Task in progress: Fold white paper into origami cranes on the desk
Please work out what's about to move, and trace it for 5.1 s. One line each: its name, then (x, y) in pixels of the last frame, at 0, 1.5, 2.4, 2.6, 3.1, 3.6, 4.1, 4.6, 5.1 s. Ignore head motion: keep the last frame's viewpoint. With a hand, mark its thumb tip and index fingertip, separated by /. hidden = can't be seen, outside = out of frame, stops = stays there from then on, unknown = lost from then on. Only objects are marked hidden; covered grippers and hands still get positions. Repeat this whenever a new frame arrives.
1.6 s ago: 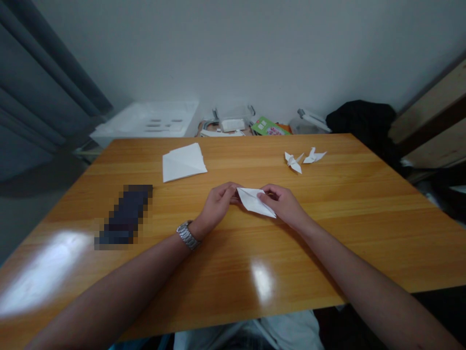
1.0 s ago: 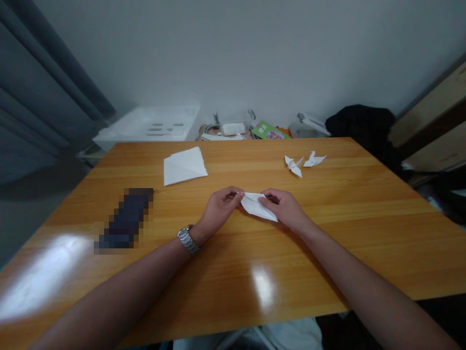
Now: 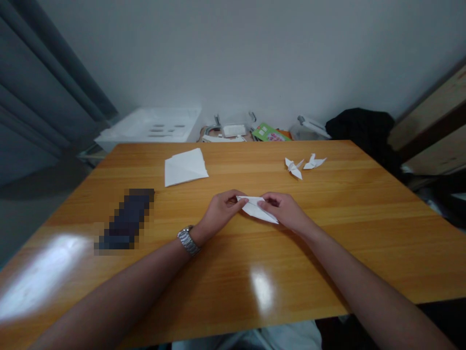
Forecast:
right hand: (257, 204)/(259, 208) (258, 201)/(259, 206) (256, 206)/(255, 204) (258, 203)/(256, 202) (256, 207)/(254, 209) (256, 208)/(255, 212) (258, 203)/(258, 206) (261, 199)/(258, 201) (266, 192)/(264, 197)

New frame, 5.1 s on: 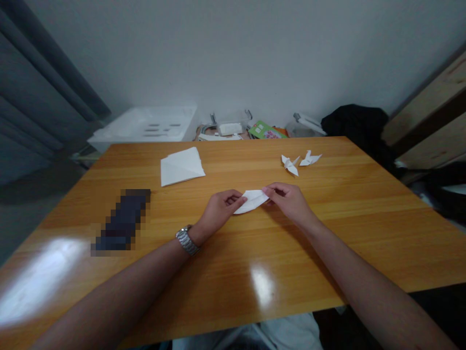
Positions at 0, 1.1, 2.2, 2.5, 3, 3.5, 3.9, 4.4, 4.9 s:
partly folded white paper crane: (252, 199) (259, 193) (253, 208) (250, 197) (251, 200) (250, 203) (250, 202) (252, 201) (250, 195)
left hand: (248, 199)/(246, 202) (247, 201)/(249, 202) (247, 201)/(246, 203) (244, 197)/(241, 197) (247, 198)/(241, 190) (243, 200)/(245, 196) (243, 201)/(247, 195) (243, 201)/(250, 195) (239, 197)/(244, 189)
right hand: (263, 189)/(261, 194) (271, 180)/(270, 185) (257, 195)/(257, 190) (251, 205)/(253, 187) (257, 199)/(249, 190) (254, 201)/(248, 191) (257, 199)/(251, 193) (259, 200)/(254, 194) (261, 191)/(254, 186)

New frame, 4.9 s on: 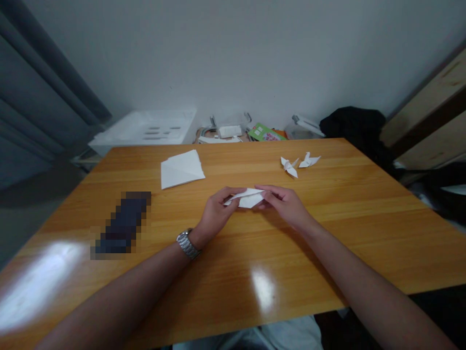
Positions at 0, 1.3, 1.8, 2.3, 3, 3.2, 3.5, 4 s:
left hand: (239, 199)/(244, 191) (243, 200)/(246, 196) (243, 200)/(241, 192) (247, 200)/(244, 199) stops
right hand: (261, 193)/(254, 188) (258, 197)/(254, 197) (257, 199)/(254, 200) (257, 199)/(253, 199) (262, 191)/(255, 188) (263, 191)/(255, 187) (265, 191)/(258, 187) (264, 189)/(261, 188)

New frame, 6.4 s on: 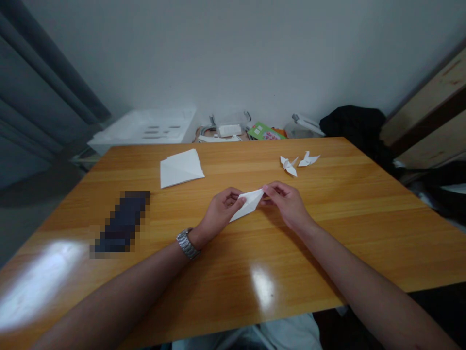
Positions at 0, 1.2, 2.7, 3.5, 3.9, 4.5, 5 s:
left hand: (247, 199)/(245, 199) (246, 199)/(245, 201) (244, 198)/(242, 202) (245, 200)/(242, 204) (246, 200)/(244, 201) (241, 192)/(242, 195) (230, 186)/(235, 182)
right hand: (265, 186)/(264, 193) (253, 201)/(251, 202) (255, 202)/(256, 213) (255, 201)/(253, 207) (256, 198)/(253, 203) (261, 193)/(258, 197) (260, 193)/(259, 199)

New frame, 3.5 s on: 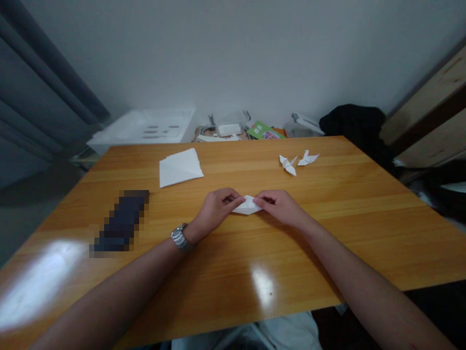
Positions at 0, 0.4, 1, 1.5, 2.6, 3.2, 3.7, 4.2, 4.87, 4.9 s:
partly folded white paper crane: (248, 205) (251, 202) (254, 198) (254, 198) (249, 197) (251, 196) (253, 196) (252, 196) (249, 202) (249, 202)
left hand: (244, 199)/(241, 203) (245, 199)/(243, 201) (239, 191)/(240, 194) (229, 185)/(234, 181) (250, 215)/(252, 200) (247, 217)/(251, 200) (249, 217)/(255, 202) (249, 218)/(254, 201) (243, 208)/(246, 203) (243, 208)/(246, 203)
right hand: (254, 200)/(252, 207) (255, 197)/(252, 202) (259, 192)/(256, 197) (259, 192)/(258, 199) (250, 211)/(248, 191) (252, 209)/(249, 190) (272, 206)/(271, 189) (263, 199)/(254, 193) (258, 203)/(253, 202) (258, 202)/(253, 202)

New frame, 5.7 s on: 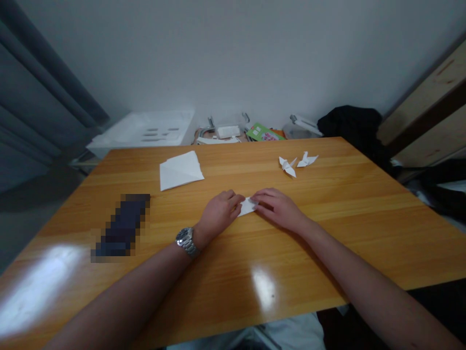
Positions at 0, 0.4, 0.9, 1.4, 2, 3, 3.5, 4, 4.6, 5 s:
left hand: (241, 205)/(245, 201) (245, 209)/(250, 201) (240, 207)/(245, 204) (244, 212)/(246, 205) (248, 216)/(248, 215) (250, 219)/(248, 220) (247, 214)/(250, 209) (245, 210)/(246, 210) (245, 203)/(242, 207) (243, 201)/(243, 201)
right hand: (256, 207)/(250, 202) (256, 209)/(247, 205) (256, 209)/(249, 209) (255, 215)/(254, 213) (255, 220)/(255, 222) (257, 217)/(253, 218) (257, 212)/(253, 213) (256, 211)/(252, 211) (254, 205)/(256, 206) (255, 203)/(251, 200)

